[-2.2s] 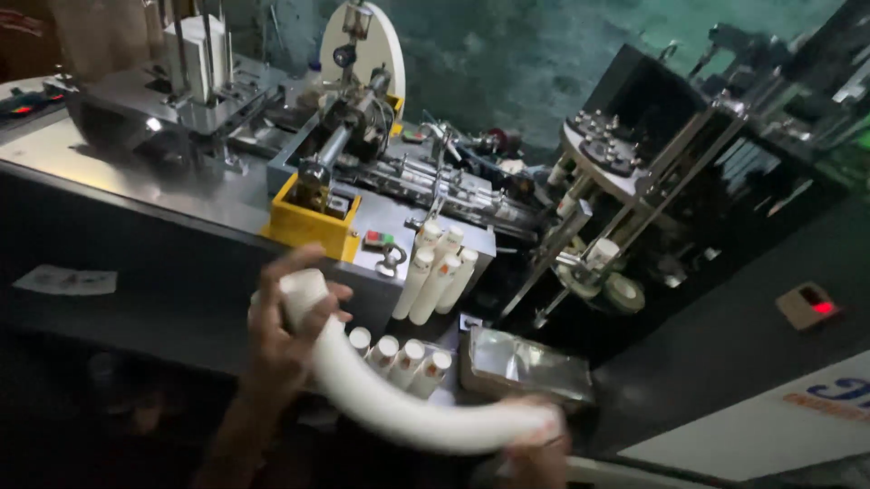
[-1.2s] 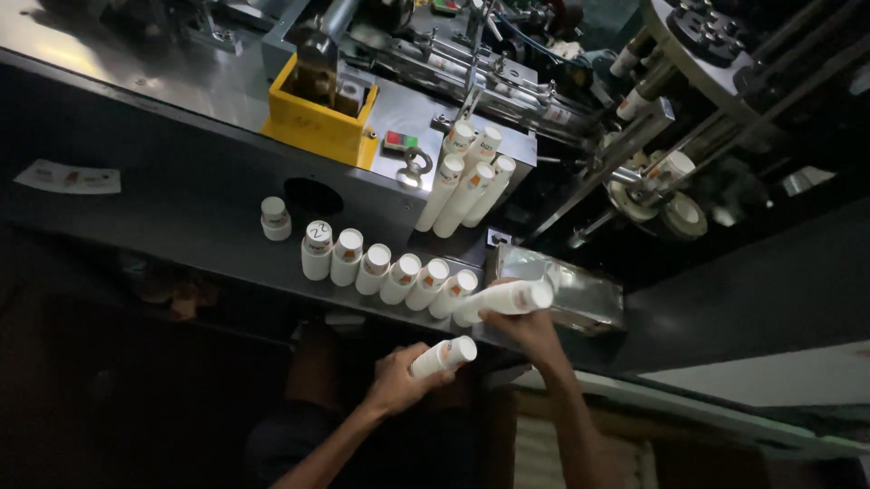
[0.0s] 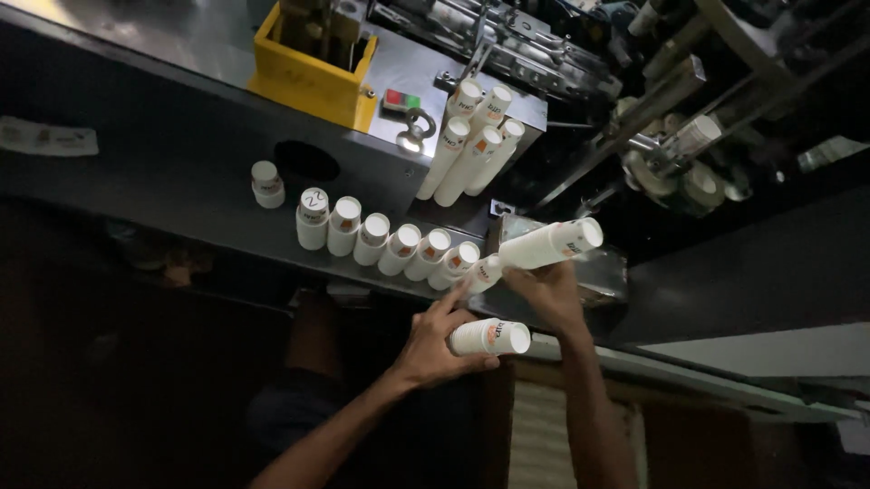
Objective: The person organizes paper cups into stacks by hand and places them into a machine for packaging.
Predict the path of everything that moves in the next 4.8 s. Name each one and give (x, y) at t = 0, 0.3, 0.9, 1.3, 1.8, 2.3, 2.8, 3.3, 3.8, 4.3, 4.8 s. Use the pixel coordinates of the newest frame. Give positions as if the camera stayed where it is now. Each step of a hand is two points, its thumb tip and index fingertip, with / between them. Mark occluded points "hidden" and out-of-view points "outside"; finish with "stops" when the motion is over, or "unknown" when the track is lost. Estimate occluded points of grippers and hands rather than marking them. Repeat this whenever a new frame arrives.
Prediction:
stack of white paper cups: (549, 244) (512, 259) (507, 286) stops
stack of white paper cups: (489, 338) (497, 341) (508, 353) (509, 333) (506, 334) (559, 324) (564, 300) (543, 300) stops
short stack of white paper cups: hidden hidden hidden hidden hidden hidden (503, 339) (413, 292) (254, 151) (244, 172) (244, 172)
clear plastic sleeve: hidden hidden hidden hidden hidden hidden hidden hidden (553, 246) (499, 303) (444, 356)
left hand: (496, 368)/(477, 328) (498, 368)/(481, 329) (492, 379)/(478, 345) (498, 354)/(478, 331) (493, 346)/(473, 335) (499, 353)/(493, 315) (503, 357)/(500, 322) (430, 308)/(410, 268) (286, 172)/(267, 167) (467, 326)/(443, 273) (438, 322)/(426, 346)
right hand: (502, 274)/(508, 251) (485, 284)/(490, 265) (497, 300)/(511, 270) (529, 317)/(541, 288) (516, 281)/(529, 255) (507, 340)/(520, 316) (523, 314)/(544, 281) (547, 304)/(568, 277) (560, 241)/(563, 238) (527, 314)/(522, 301) (488, 345)/(492, 331)

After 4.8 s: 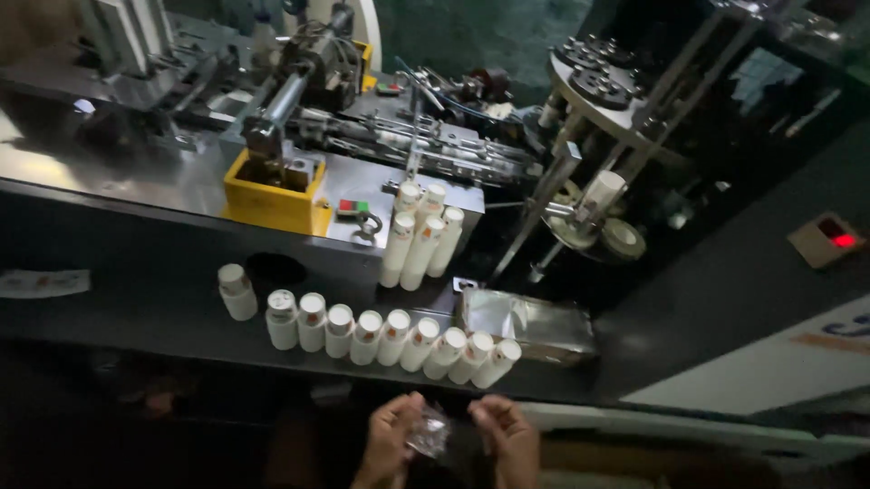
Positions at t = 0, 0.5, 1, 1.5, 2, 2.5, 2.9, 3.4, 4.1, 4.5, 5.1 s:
stack of white paper cups: (470, 357) (470, 357) (470, 357) (470, 357) (470, 357) (470, 357) (470, 357) (470, 357) (470, 357) (470, 357) (502, 435)
stack of white paper cups: (496, 363) (496, 363) (496, 363) (514, 389) (497, 448) hidden hidden hidden hidden hidden hidden
clear plastic sleeve: (435, 437) outside (525, 400) (535, 393) (495, 465) hidden hidden hidden hidden hidden hidden
clear plastic sleeve: hidden hidden hidden hidden hidden hidden (523, 333) (508, 375) (491, 426) (488, 380) (507, 425)
left hand: (424, 402)/(416, 429) (458, 455)/(452, 467) (495, 358)/(490, 357) (476, 381)/(478, 387) (487, 399)/(478, 393) (479, 424)/(477, 411) (472, 391)/(461, 356) (435, 369)/(432, 383) (462, 392)/(468, 402) (463, 356)/(459, 355) (465, 375)/(490, 395)
right hand: (478, 420)/(480, 405) (490, 464)/(486, 473) (521, 347)/(513, 343) (502, 384)/(501, 376) (483, 437)/(488, 410) (534, 325)/(531, 313) (535, 342)/(530, 328) unknown

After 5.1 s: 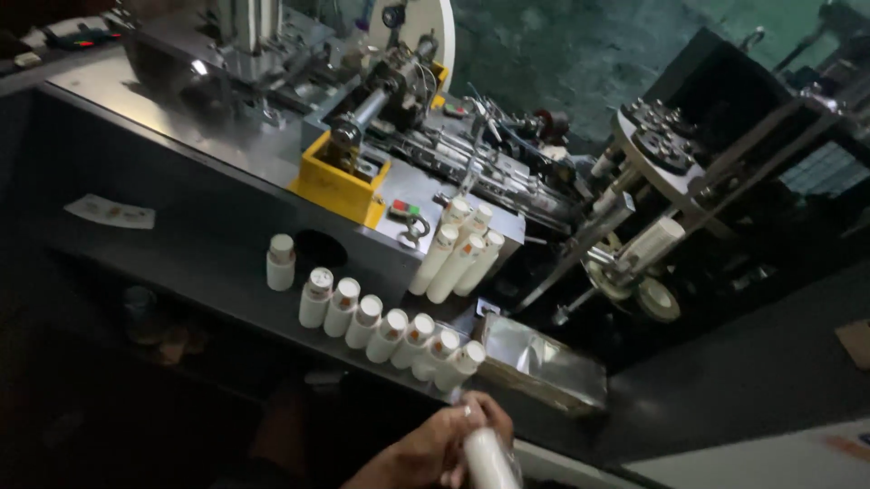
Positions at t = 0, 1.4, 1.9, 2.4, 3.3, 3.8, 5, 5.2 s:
stack of white paper cups: (459, 367) (459, 367) (459, 367) (459, 367) (457, 388) (480, 476) hidden hidden
clear plastic sleeve: hidden (508, 384) (456, 453) (439, 457) (460, 382) (478, 477) hidden hidden
left hand: (464, 394)/(484, 420) (483, 418)/(461, 350) (460, 428)/(453, 435) (457, 423)/(443, 431) (427, 391)/(422, 390) (469, 414)/(474, 417) (502, 393)/(494, 367) (518, 347)/(506, 339)
right hand: (473, 405)/(456, 402) (519, 418)/(515, 399) (476, 448)/(486, 421) (442, 480)/(436, 455) (455, 399)/(459, 390) (465, 418)/(449, 413) (527, 346)/(529, 341) (525, 355)/(526, 344)

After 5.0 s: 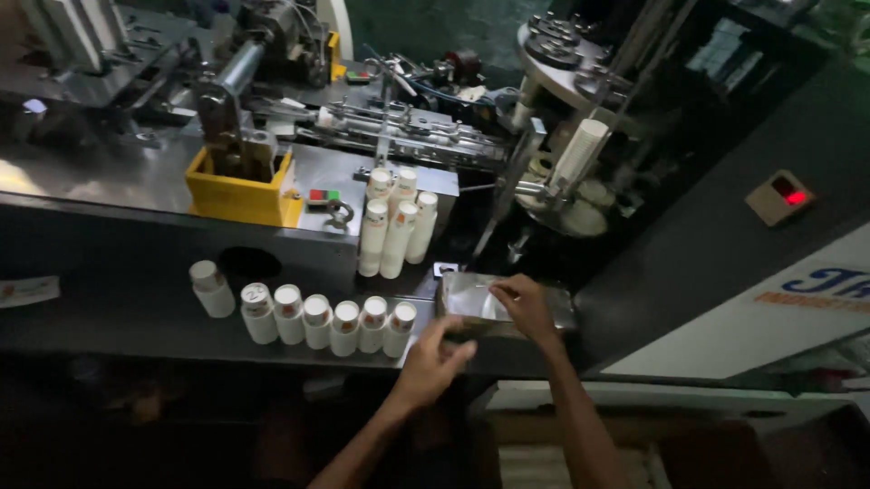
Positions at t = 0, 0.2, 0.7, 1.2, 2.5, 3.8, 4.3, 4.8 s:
stack of white paper cups: (398, 329) (398, 329) (398, 329) (398, 329) (470, 374) hidden hidden hidden
clear plastic sleeve: (478, 296) (486, 300) (416, 377) (408, 420) (478, 373) hidden hidden hidden
clear plastic sleeve: hidden hidden hidden hidden hidden (474, 297) (426, 383) (410, 425)
left hand: (471, 347)/(460, 324) (483, 296)/(471, 291) (395, 386)/(395, 392) (411, 374)/(405, 391) (395, 349)/(420, 355) (433, 397)/(428, 379) (421, 378)/(414, 387) (412, 383)/(398, 393)
right hand: (492, 292)/(494, 286) (492, 302)/(491, 291) (454, 351)/(451, 334) (424, 416)/(414, 409) (439, 360)/(427, 347) (490, 304)/(491, 302) (446, 382)/(447, 361) (420, 432)/(410, 419)

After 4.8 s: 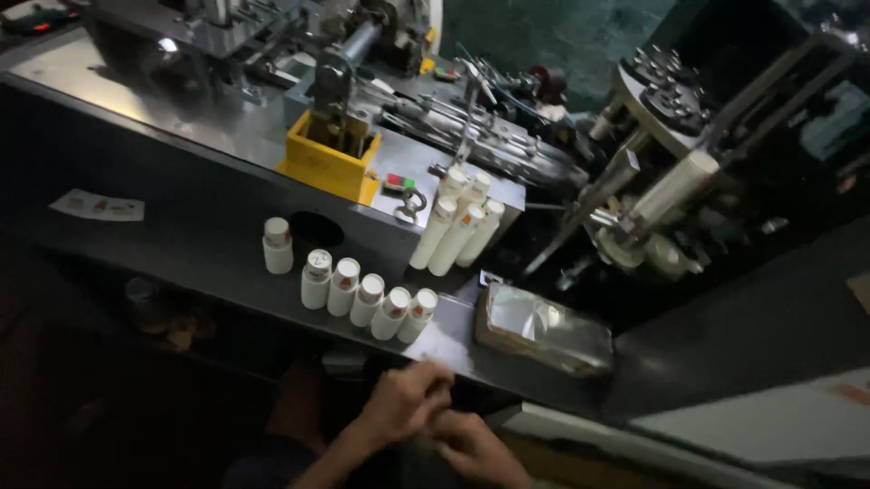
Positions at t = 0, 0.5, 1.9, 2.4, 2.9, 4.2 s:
stack of white paper cups: (417, 315) (417, 315) (448, 349) hidden hidden hidden
clear plastic sleeve: (432, 424) (445, 345) (459, 342) hidden hidden hidden
clear plastic sleeve: hidden hidden hidden hidden (521, 319) (421, 434)
left hand: (444, 383)/(427, 390) (414, 322)/(413, 320) (415, 351)/(416, 352) (438, 370)/(435, 357) (448, 385)/(448, 372) (438, 372)/(424, 383)
right hand: (439, 433)/(432, 418) (449, 307)/(437, 305) unknown

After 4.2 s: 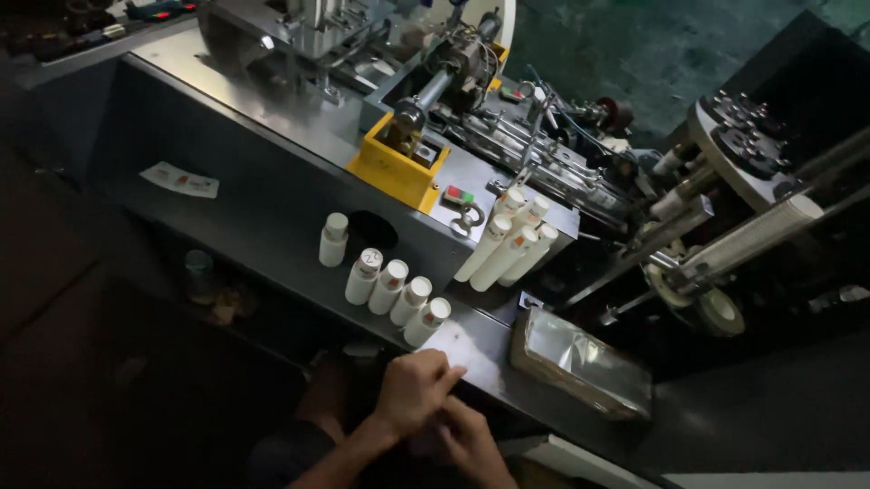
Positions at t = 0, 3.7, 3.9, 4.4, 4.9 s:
clear plastic sleeve: hidden (458, 392) (464, 395) (455, 396) (434, 410)
left hand: (460, 371)/(444, 380) (430, 368)/(429, 380) (447, 375)/(450, 385) (449, 371)/(440, 392) (425, 370)/(424, 383)
right hand: (451, 413)/(441, 401) (495, 387)/(504, 377) (473, 400)/(479, 385) (478, 409)/(478, 390) (467, 373)/(456, 381)

